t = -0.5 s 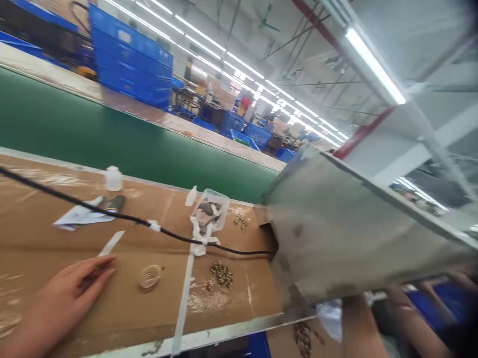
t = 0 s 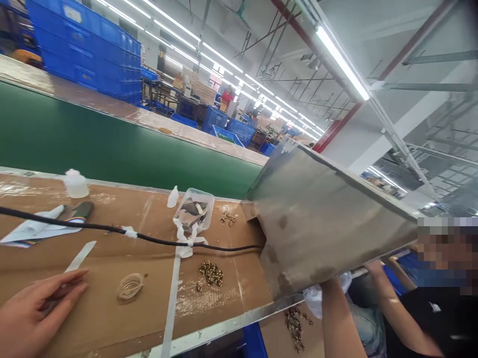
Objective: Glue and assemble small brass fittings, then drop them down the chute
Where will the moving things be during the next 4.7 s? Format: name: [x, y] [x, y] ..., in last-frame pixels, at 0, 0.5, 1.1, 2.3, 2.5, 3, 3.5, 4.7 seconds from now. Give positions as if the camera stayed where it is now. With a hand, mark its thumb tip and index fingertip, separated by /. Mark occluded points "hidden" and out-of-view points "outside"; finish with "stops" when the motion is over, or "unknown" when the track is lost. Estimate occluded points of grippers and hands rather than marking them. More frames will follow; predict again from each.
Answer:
thin wooden glue stick: [132, 286] [132, 286] [132, 286] [135, 288] [136, 291] [125, 303] [122, 307] [143, 290]
small blue-tipped metal part: hidden hidden [123, 327] [112, 315] [114, 313] [113, 316] [115, 317] [111, 317]

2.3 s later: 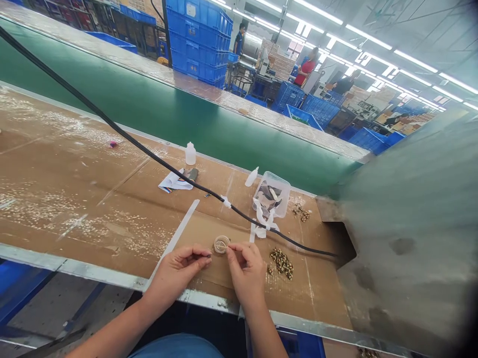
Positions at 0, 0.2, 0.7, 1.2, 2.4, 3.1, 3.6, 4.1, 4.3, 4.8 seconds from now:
thin wooden glue stick: [225, 245] [225, 247] [222, 255] [220, 257] [231, 249] [221, 256] [231, 245] [225, 245] stops
small blue-tipped metal part: [210, 257] [210, 256] [210, 257] [211, 259] [209, 258] [210, 259] [212, 259] [212, 259] [212, 259] [217, 273]
small brass cap fitting: hidden hidden hidden hidden hidden hidden hidden [272, 266] [270, 270] [254, 273]
left hand: [210, 260]/[209, 254] [211, 260]/[210, 254] [212, 261]/[211, 257] [210, 263]/[211, 260] [209, 261]/[206, 258] [208, 263]/[207, 259] [209, 262]/[209, 258] [211, 265]/[208, 258] [212, 266]/[210, 259] [216, 276]/[216, 273]
right hand: [231, 250]/[227, 249] [232, 251]/[228, 252] [235, 256]/[232, 261] [231, 258]/[226, 260] [242, 252]/[239, 256] [233, 256]/[231, 264] [240, 247]/[237, 251] [273, 268]/[269, 267] [277, 276]/[271, 269] [262, 275]/[257, 273]

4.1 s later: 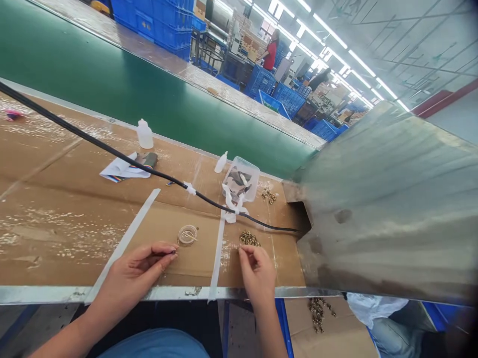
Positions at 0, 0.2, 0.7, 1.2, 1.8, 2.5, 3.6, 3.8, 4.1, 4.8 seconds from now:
small blue-tipped metal part: [176, 253] [176, 252] [181, 266] [182, 269] [184, 270] [184, 274] stops
small brass cap fitting: [240, 249] [239, 252] [223, 258] [186, 271] [190, 271] [188, 274] [191, 274] [190, 275] stops
left hand: [175, 259]/[172, 252] [175, 260]/[173, 253] [181, 269]/[180, 267] [180, 273]/[183, 271] [180, 273]/[185, 271] [179, 273]/[187, 273] [176, 276]/[186, 276] [177, 276]/[185, 277] stops
right hand: [241, 251]/[237, 251] [245, 257]/[240, 252] [231, 259]/[226, 258] [194, 273]/[184, 272] [194, 271]/[190, 266] [193, 279]/[187, 275] [196, 278]/[191, 280] [195, 279]/[190, 282] stops

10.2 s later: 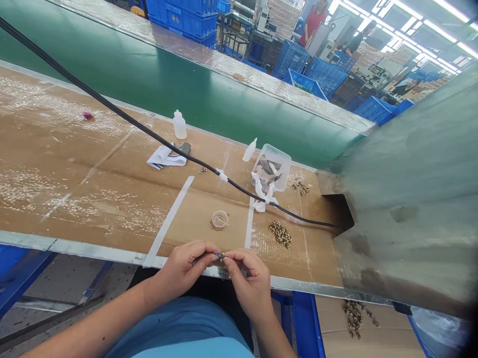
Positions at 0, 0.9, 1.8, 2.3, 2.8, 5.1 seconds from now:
left hand: [214, 255]/[220, 257] [213, 257]/[219, 260] [211, 261]/[219, 264] [211, 261]/[219, 265] [212, 262]/[220, 264] [214, 265]/[217, 260]

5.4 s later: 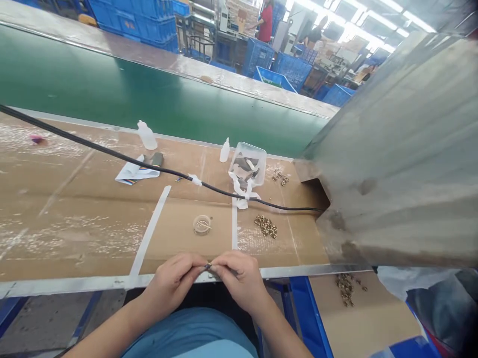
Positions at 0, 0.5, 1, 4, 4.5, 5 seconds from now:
left hand: [200, 266]/[208, 268] [202, 266]/[208, 269] [207, 264]/[209, 280] unknown

